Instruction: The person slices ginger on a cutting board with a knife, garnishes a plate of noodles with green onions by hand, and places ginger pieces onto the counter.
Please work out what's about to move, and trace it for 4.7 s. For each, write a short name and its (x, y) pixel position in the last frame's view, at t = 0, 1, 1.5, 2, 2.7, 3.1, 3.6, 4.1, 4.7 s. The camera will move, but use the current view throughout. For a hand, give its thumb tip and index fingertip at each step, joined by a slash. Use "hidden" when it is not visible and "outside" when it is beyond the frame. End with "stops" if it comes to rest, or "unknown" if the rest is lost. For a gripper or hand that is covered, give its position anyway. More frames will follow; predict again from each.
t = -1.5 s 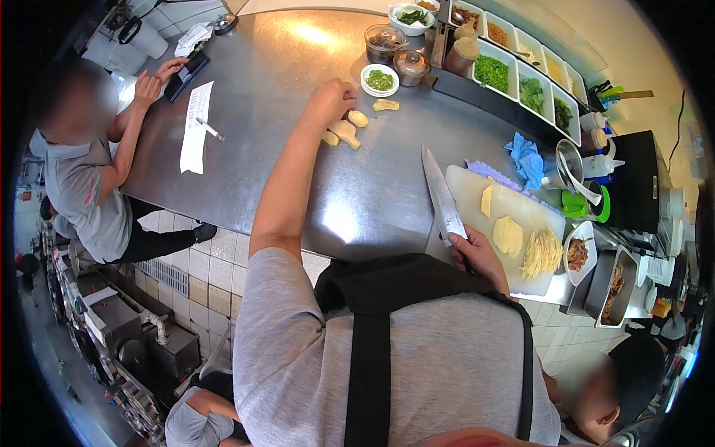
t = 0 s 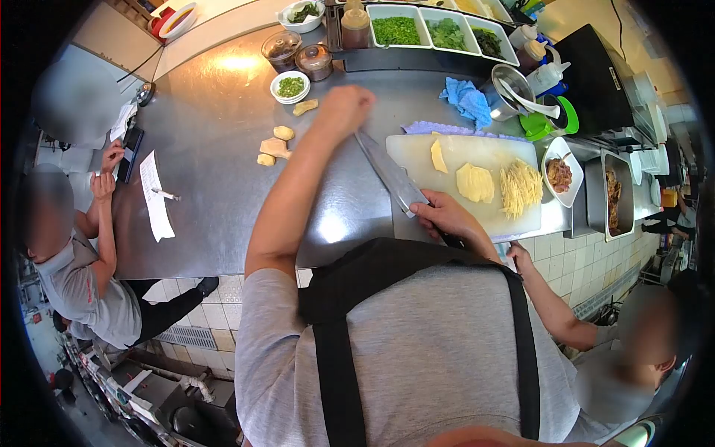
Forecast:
left hand: (366, 109)/(368, 99) (277, 92)/(275, 90) (271, 118)/(266, 114) (285, 141)/(269, 130) (285, 135)/(272, 126) (323, 102)/(319, 97) (328, 100)/(325, 98) (290, 138)/(267, 123) (306, 144)/(294, 129)

